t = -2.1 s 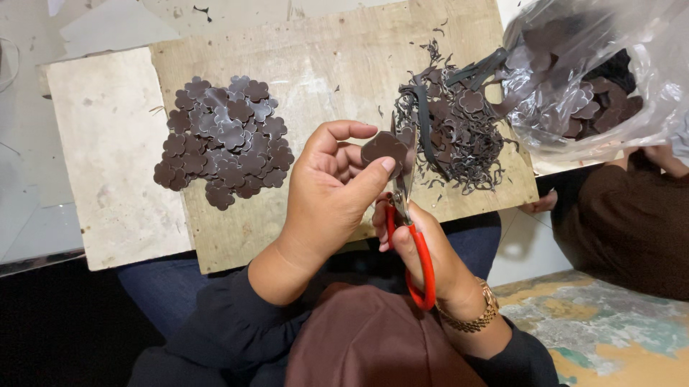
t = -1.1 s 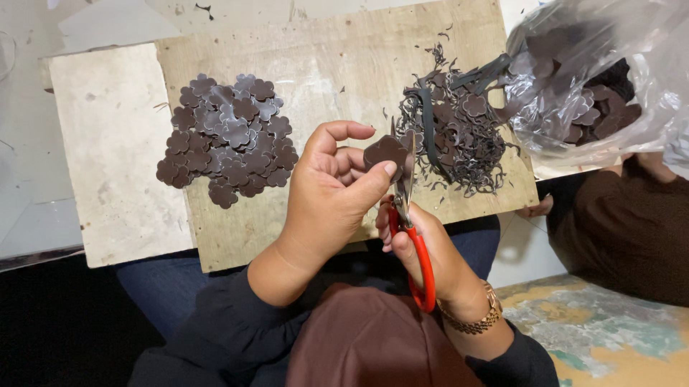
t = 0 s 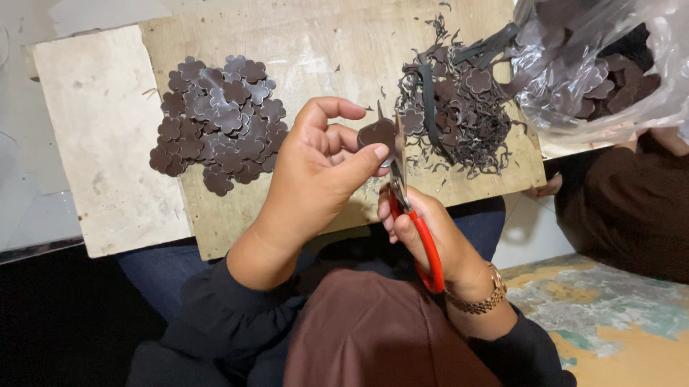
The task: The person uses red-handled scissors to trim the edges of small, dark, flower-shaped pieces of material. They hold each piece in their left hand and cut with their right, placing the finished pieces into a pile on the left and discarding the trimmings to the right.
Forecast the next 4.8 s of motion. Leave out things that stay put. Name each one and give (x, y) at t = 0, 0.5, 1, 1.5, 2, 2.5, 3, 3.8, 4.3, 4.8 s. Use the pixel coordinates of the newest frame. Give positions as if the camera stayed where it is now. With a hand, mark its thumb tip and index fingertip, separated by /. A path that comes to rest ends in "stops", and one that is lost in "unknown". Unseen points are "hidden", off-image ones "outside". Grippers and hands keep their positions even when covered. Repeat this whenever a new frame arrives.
red-handled scissors: (401, 193) (401, 190) (402, 188) (390, 185) (377, 186) (383, 195) (404, 212) (399, 215) (391, 213) (390, 211)
dark brown flower-shaped piece: (379, 139) (378, 135) (381, 134) (366, 132) (349, 128) (357, 134) (380, 150) (379, 166) (369, 164) (369, 165)
left hand: (377, 147)/(361, 112) (375, 145)/(357, 111) (381, 146)/(366, 114) (366, 144)/(352, 112) (349, 140)/(337, 112) (359, 146)/(350, 131) (379, 163)/(368, 151) (378, 169)/(374, 165) (365, 161)/(366, 153) (365, 160)/(366, 157)
right hand: (403, 219)/(379, 212) (402, 214)/(381, 212) (402, 217)/(375, 205) (383, 218)/(375, 208) (369, 214)/(362, 202) (377, 237)/(365, 211) (409, 258)/(374, 221) (412, 256)/(370, 227) (400, 248)/(357, 215) (399, 246)/(363, 224)

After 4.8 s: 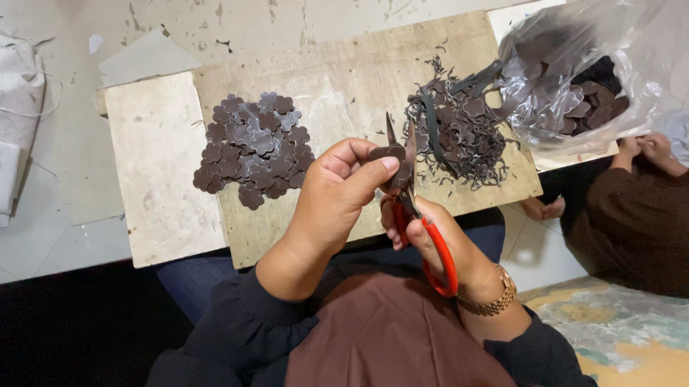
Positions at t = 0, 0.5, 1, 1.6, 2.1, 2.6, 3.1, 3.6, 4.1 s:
red-handled scissors: (408, 204) (406, 196) (410, 191) (421, 190) (412, 201) stops
dark brown flower-shaped piece: (390, 167) (392, 161) (395, 157) (393, 153) (387, 160) (382, 159) (378, 153) (378, 151) (379, 157)
left hand: (387, 162)/(387, 161) (385, 160)/(380, 165) (389, 152)/(386, 158) (392, 152)/(391, 150) (392, 156)/(390, 159) (388, 157)/(384, 159) (378, 154)/(383, 147) (381, 153)/(379, 138) (381, 160)/(371, 136)
right hand: (419, 226)/(385, 221) (409, 215)/(388, 215) (409, 204)/(400, 220) (423, 208)/(401, 215) (416, 219)/(396, 224) (408, 219)/(397, 224) (406, 215)/(399, 231) stops

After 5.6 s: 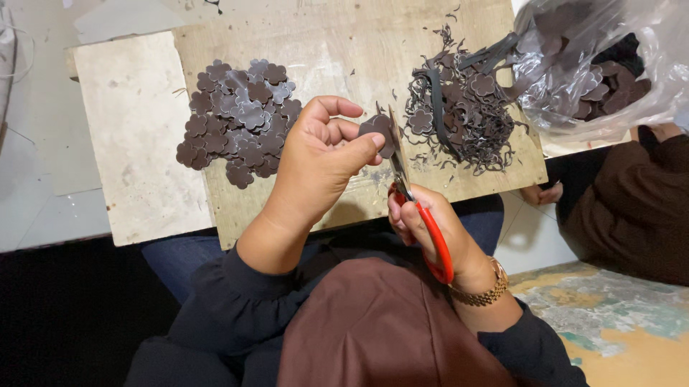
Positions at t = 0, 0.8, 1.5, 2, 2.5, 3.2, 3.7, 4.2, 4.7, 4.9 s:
dark brown flower-shaped piece: (378, 135) (386, 143) (391, 157) (390, 155) (384, 154) (376, 151) (382, 151) (380, 145) (388, 150) (388, 150)
left hand: (374, 139)/(358, 112) (382, 144)/(370, 131) (387, 152)/(384, 148) (387, 149)/(383, 146) (382, 146)/(380, 144) (379, 140)/(379, 140) (389, 148)/(385, 143) (386, 149)/(381, 129) (392, 153)/(379, 142) (393, 152)/(380, 143)
right hand: (408, 206)/(397, 221) (414, 210)/(386, 214) (420, 215)/(378, 193) (413, 207)/(392, 215) (409, 206)/(404, 223) (404, 205)/(404, 223) (411, 211)/(407, 225) (410, 206)/(410, 226) (421, 216)/(396, 221) (424, 217)/(398, 220)

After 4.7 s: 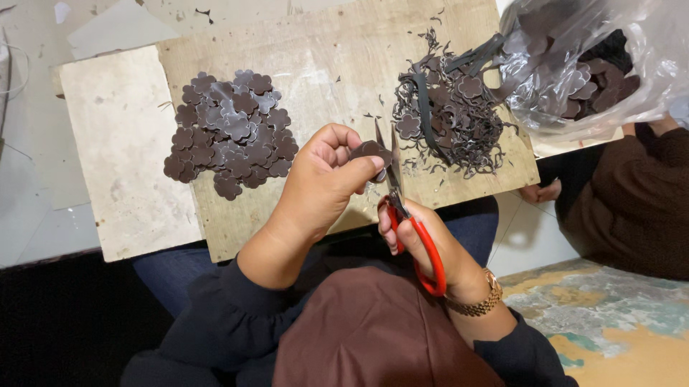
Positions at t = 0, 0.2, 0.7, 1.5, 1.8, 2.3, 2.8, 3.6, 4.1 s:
left hand: (375, 161)/(362, 150) (376, 160)/(363, 151) (378, 158)/(363, 148) (373, 155)/(364, 134) (378, 164)/(367, 136) (378, 165)/(366, 138) (377, 163)/(362, 138) (372, 160)/(355, 134) (374, 163)/(356, 139)
right hand: (405, 225)/(384, 229) (409, 226)/(386, 229) (404, 217)/(395, 229) (405, 219)/(391, 230) (406, 227)/(390, 231) (402, 225)/(394, 232) stops

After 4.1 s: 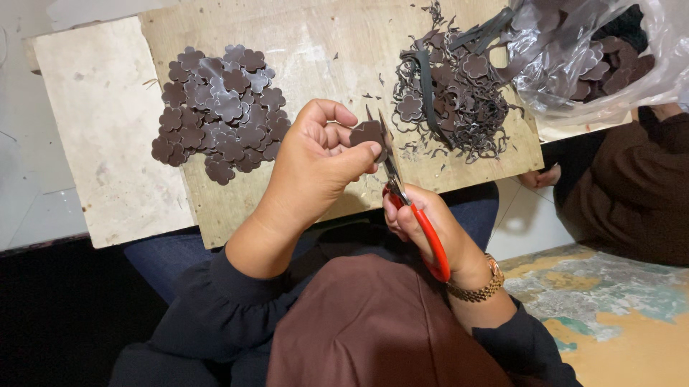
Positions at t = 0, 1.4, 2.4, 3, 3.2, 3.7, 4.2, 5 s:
dark brown flower-shaped piece: (368, 139) (388, 152) (371, 143) (371, 140) (371, 138) (364, 137) (359, 135) (362, 129)
left hand: (373, 146)/(354, 120) (384, 151)/(379, 150) (373, 144)/(373, 146) (376, 138)/(377, 142) (375, 138)/(377, 142) (368, 138)/(370, 142) (366, 135)/(366, 139) (370, 135)/(366, 121)

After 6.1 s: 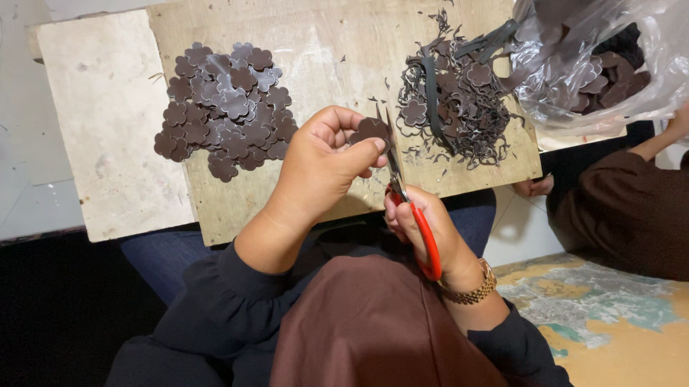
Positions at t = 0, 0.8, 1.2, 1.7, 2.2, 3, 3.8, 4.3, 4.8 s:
dark brown flower-shaped piece: (370, 134) (372, 133) (373, 132) (373, 137) (374, 137) (378, 147) (386, 157) (392, 155) (389, 150)
left hand: (377, 141)/(370, 128) (373, 142)/(359, 122) (372, 140)/(359, 120) (375, 144)/(362, 121) (375, 144)/(360, 122) (379, 151)/(372, 142) (381, 156)/(379, 158) (386, 157)/(381, 158) (386, 152)/(381, 152)
right hand: (404, 207)/(392, 218) (398, 210)/(388, 218) (400, 206)/(394, 218) (395, 212)/(384, 217) (397, 208)/(389, 217) (404, 217)/(374, 196) (415, 216)/(374, 192) (415, 210)/(377, 195) (407, 202)/(393, 214)

